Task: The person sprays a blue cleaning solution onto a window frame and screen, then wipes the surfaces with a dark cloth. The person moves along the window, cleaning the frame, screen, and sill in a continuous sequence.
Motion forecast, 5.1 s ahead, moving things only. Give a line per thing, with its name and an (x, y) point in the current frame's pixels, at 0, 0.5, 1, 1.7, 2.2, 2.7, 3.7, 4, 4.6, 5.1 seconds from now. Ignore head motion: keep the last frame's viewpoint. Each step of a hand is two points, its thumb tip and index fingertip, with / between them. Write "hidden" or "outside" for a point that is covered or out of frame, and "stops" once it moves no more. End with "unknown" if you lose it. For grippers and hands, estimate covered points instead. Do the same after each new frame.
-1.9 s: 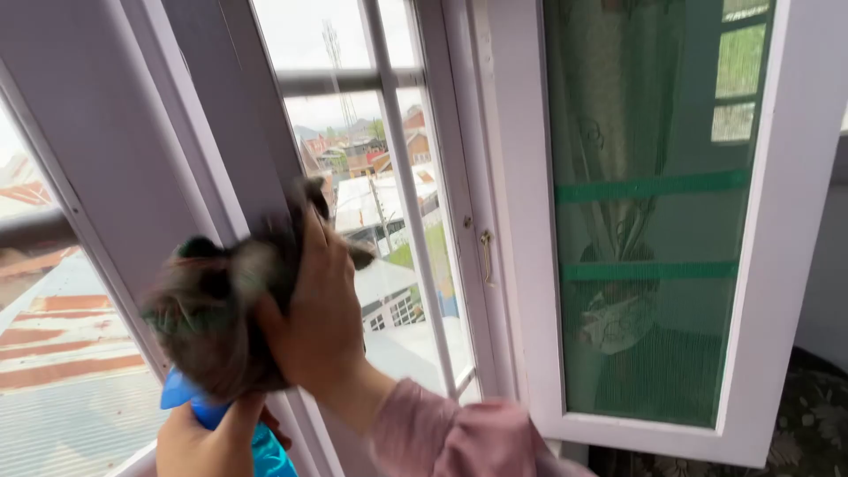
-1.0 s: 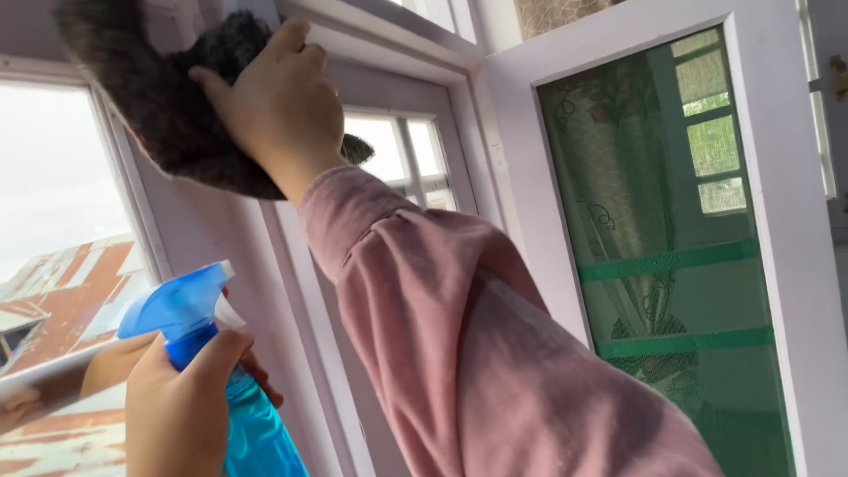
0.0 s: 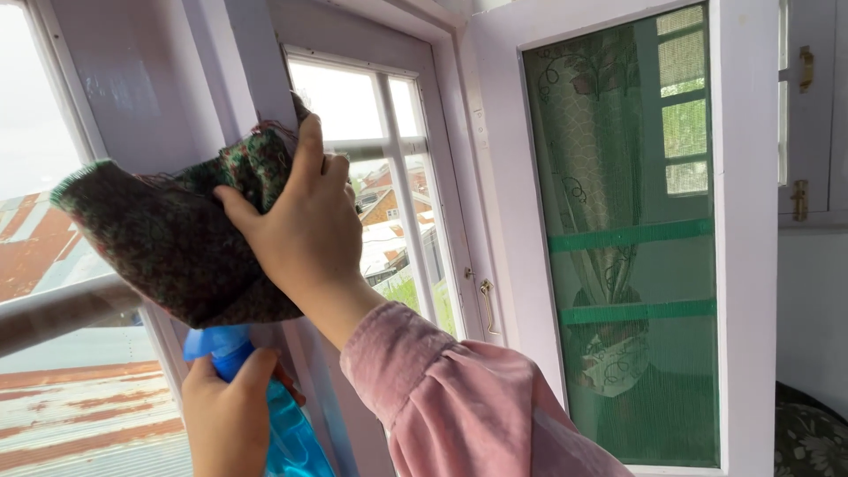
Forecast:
blue spray bottle: (278, 421) outside (297, 471) outside outside outside outside outside outside outside
dark patterned cloth: (192, 241) (234, 321) (372, 181) outside (309, 418) outside (327, 450) outside outside outside
left hand: (268, 355)/(265, 379) (288, 409)/(300, 442) (295, 408)/(294, 425) (305, 462)/outside (310, 465)/(297, 473) outside/(304, 462) outside outside outside outside
right hand: (221, 190)/(312, 116) (265, 258)/(337, 184) (384, 121)/(420, 85) outside/(399, 437) (309, 368)/(365, 301) (323, 475)/(363, 414) outside/(294, 474) unknown

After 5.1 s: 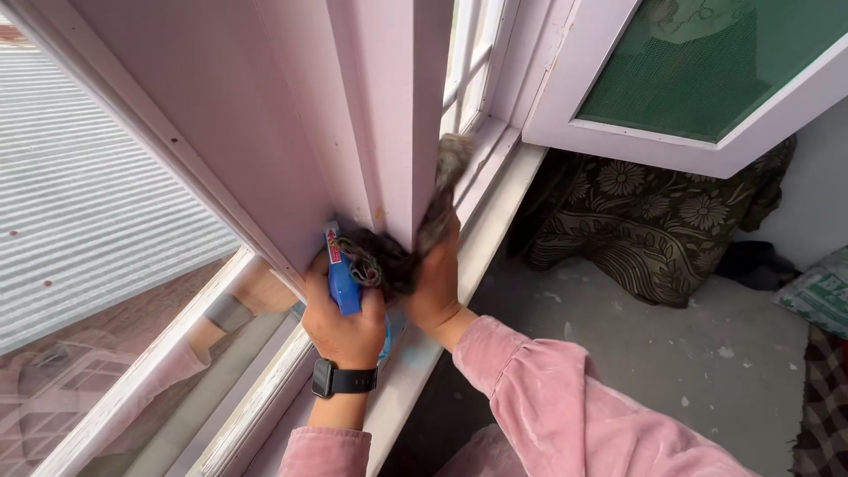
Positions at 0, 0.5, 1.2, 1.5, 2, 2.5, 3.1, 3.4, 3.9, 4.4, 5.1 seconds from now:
blue spray bottle: (350, 291) (345, 294) (353, 299) (353, 291) (352, 287) (353, 285) (348, 287) (353, 285) (352, 289) (359, 299) (826, 32)
dark patterned cloth: (400, 252) (362, 168) (406, 297) (404, 298) (428, 203) (429, 305) (441, 103) (429, 235) (434, 276) (501, 263) outside
left hand: (366, 276)/(336, 251) (360, 275)/(334, 261) (360, 275)/(334, 247) (362, 270)/(335, 241) (368, 280)/(330, 242) (367, 273)/(334, 244) (365, 272)/(330, 242) (368, 274)/(332, 244) (366, 274)/(328, 249) (375, 281)/(345, 249) outside
right hand: (386, 257)/(409, 216) (361, 157)/(462, 75) (406, 305)/(432, 262) (419, 303)/(434, 247) (414, 221)/(448, 167) (435, 284)/(442, 248) (438, 144)/(453, 56) (392, 262)/(435, 199) (442, 299)/(435, 270) (499, 247)/(494, 234) outside

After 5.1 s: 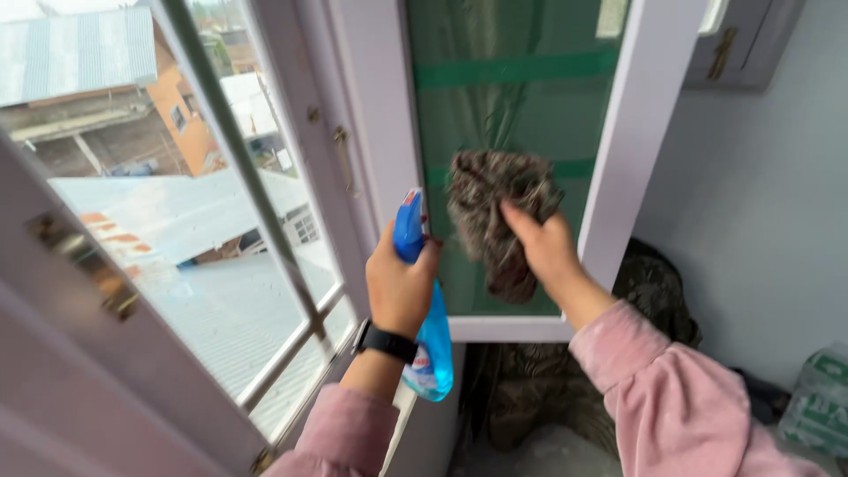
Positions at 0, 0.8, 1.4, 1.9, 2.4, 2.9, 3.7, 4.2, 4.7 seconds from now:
blue spray bottle: (427, 311) (532, 181) (511, 258) outside outside outside outside outside outside
dark patterned cloth: (497, 215) (663, 60) (713, 140) (395, 271) (77, 172) outside outside hidden outside
lilac-framed green mesh window screen: (517, 113) (495, 41) (502, 55) outside (192, 70) (189, 57) (301, 347) stops
left hand: (431, 243)/(422, 226) (541, 96)/(533, 93) (520, 119)/(516, 107) (248, 346)/(236, 361) outside outside outside unknown
right hand: (491, 204)/(501, 199) (690, 21)/(709, 36) (764, 78)/(756, 71) (445, 208)/(450, 131) outside outside unknown

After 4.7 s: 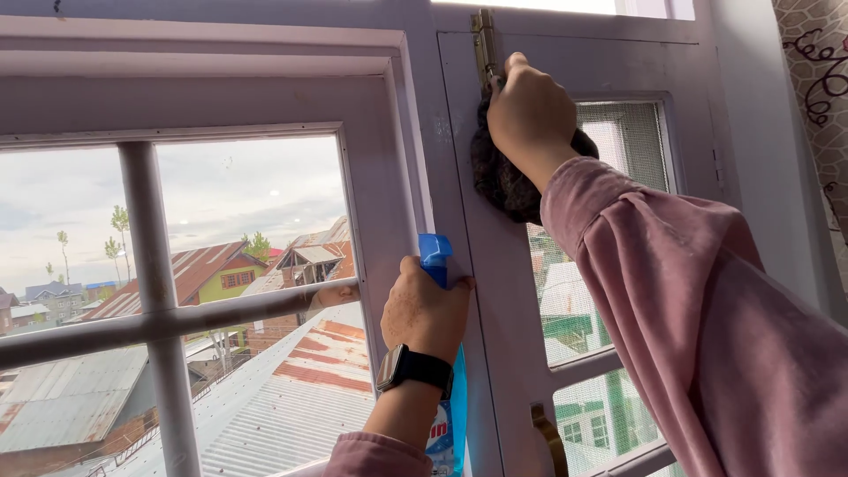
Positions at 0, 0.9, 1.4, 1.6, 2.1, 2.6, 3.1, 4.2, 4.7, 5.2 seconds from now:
blue spray bottle: (453, 378) outside outside outside outside outside outside hidden hidden hidden
dark patterned cloth: (506, 175) (529, 353) outside outside outside outside outside outside hidden hidden
left hand: (468, 279)/(430, 279) (482, 368)/(444, 367) outside outside outside outside outside outside unknown
right hand: (509, 83)/(509, 87) (468, 276)/(509, 256) outside outside outside outside outside outside unknown

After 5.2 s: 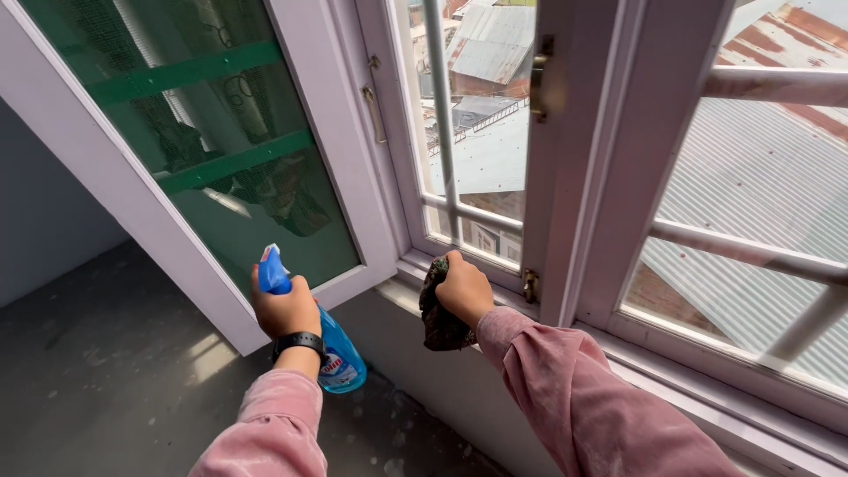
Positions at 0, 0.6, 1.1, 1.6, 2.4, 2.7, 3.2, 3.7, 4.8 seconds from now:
blue spray bottle: (329, 339) (178, 300) (156, 277) (194, 328) (441, 328) (476, 302) (500, 262) (496, 214) (496, 207)
dark patterned cloth: (441, 311) (226, 252) (175, 236) (204, 240) (483, 261) (541, 217) (659, 63) outside hidden
lilac-framed green mesh window screen: (219, 139) (190, 102) (176, 90) (175, 105) (360, 79) (392, 39) (384, 3) outside outside
left hand: (294, 290)/(259, 272) (133, 241)/(73, 230) (138, 218)/(113, 203) (165, 265)/(121, 236) (429, 236)/(393, 181) (489, 202)/(472, 145) (533, 165)/(515, 119) (513, 115)/(503, 122) (518, 129)/(516, 140)
right hand: (452, 287)/(447, 266) (237, 227)/(233, 207) (182, 211)/(174, 182) (201, 204)/(193, 176) (451, 200)/(436, 166) (517, 151)/(533, 81) (522, 6)/outside outside unknown

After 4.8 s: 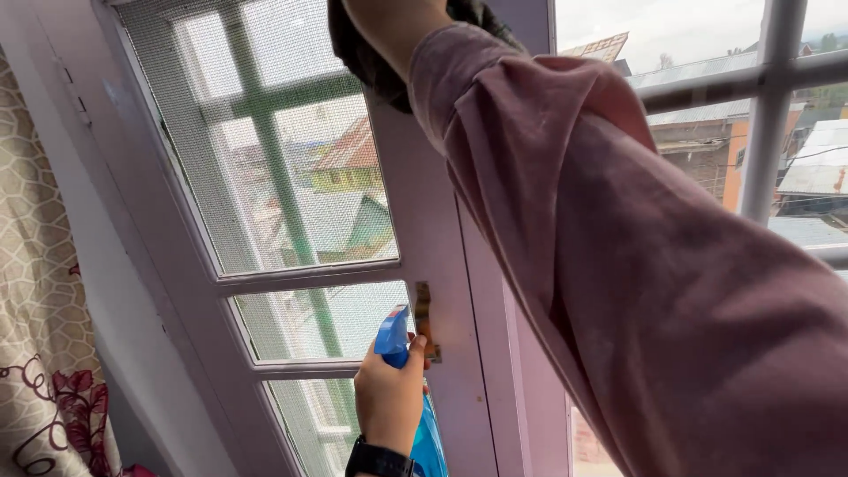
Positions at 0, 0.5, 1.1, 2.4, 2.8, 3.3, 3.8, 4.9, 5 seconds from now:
blue spray bottle: (421, 424) (435, 441) (430, 471) outside outside outside outside outside outside
dark patterned cloth: hidden hidden (449, 349) outside outside outside outside outside outside
left hand: (417, 338)/(417, 346) (427, 347)/(424, 365) (431, 377)/(417, 378) outside outside outside outside outside outside

